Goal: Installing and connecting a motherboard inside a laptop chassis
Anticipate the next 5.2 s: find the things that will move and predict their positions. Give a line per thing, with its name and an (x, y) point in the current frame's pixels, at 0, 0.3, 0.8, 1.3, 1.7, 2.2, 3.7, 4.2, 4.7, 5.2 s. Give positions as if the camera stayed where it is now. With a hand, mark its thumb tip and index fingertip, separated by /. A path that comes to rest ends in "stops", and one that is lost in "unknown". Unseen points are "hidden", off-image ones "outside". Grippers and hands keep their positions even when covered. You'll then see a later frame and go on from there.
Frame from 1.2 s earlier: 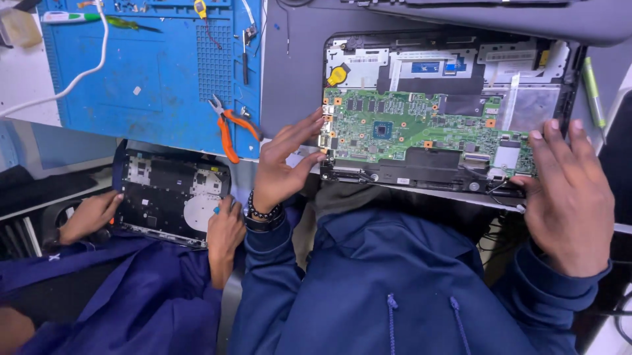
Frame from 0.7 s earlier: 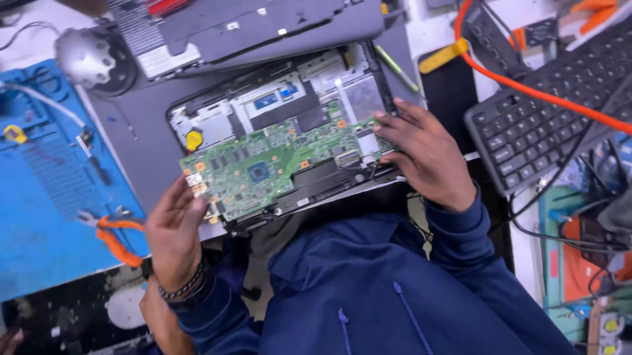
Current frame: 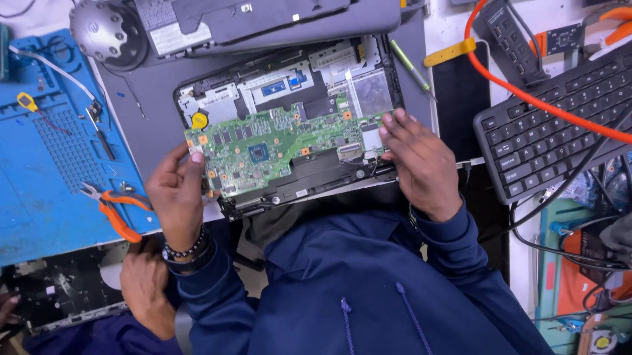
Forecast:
green laptop motherboard: (287, 140) (292, 141) (293, 133) (309, 133) (301, 126) (304, 126) (297, 134) (301, 133) (291, 131) (291, 131)
left hand: (192, 159)/(190, 147) (190, 163)/(180, 149) (365, 156)/(365, 120) (395, 149)/(400, 99) (389, 149)/(390, 106) (391, 147)/(390, 109) (297, 172)/(290, 99) (297, 156)/(297, 100) (341, 146)/(340, 142) (334, 160)/(333, 148)
right hand: (378, 150)/(378, 132) (387, 148)/(387, 150) (419, 137)/(418, 140) (425, 141)/(420, 139) (423, 141)/(420, 143) (423, 138)/(418, 140) (380, 151)/(384, 113) (379, 150)/(376, 119) (364, 133)/(363, 132) (368, 131)/(367, 124)

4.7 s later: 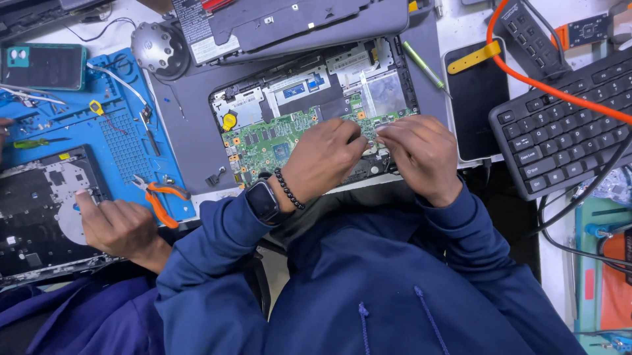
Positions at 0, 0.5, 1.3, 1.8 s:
green laptop motherboard: (304, 130) (304, 130) (321, 132) (320, 136)
left hand: (360, 148)/(358, 144) (351, 160)/(350, 149) (322, 153)/(311, 103) (319, 158)/(310, 109)
right hand: (379, 135)/(378, 133) (383, 133)/(382, 126) (390, 151)/(388, 121) (392, 152)/(384, 126)

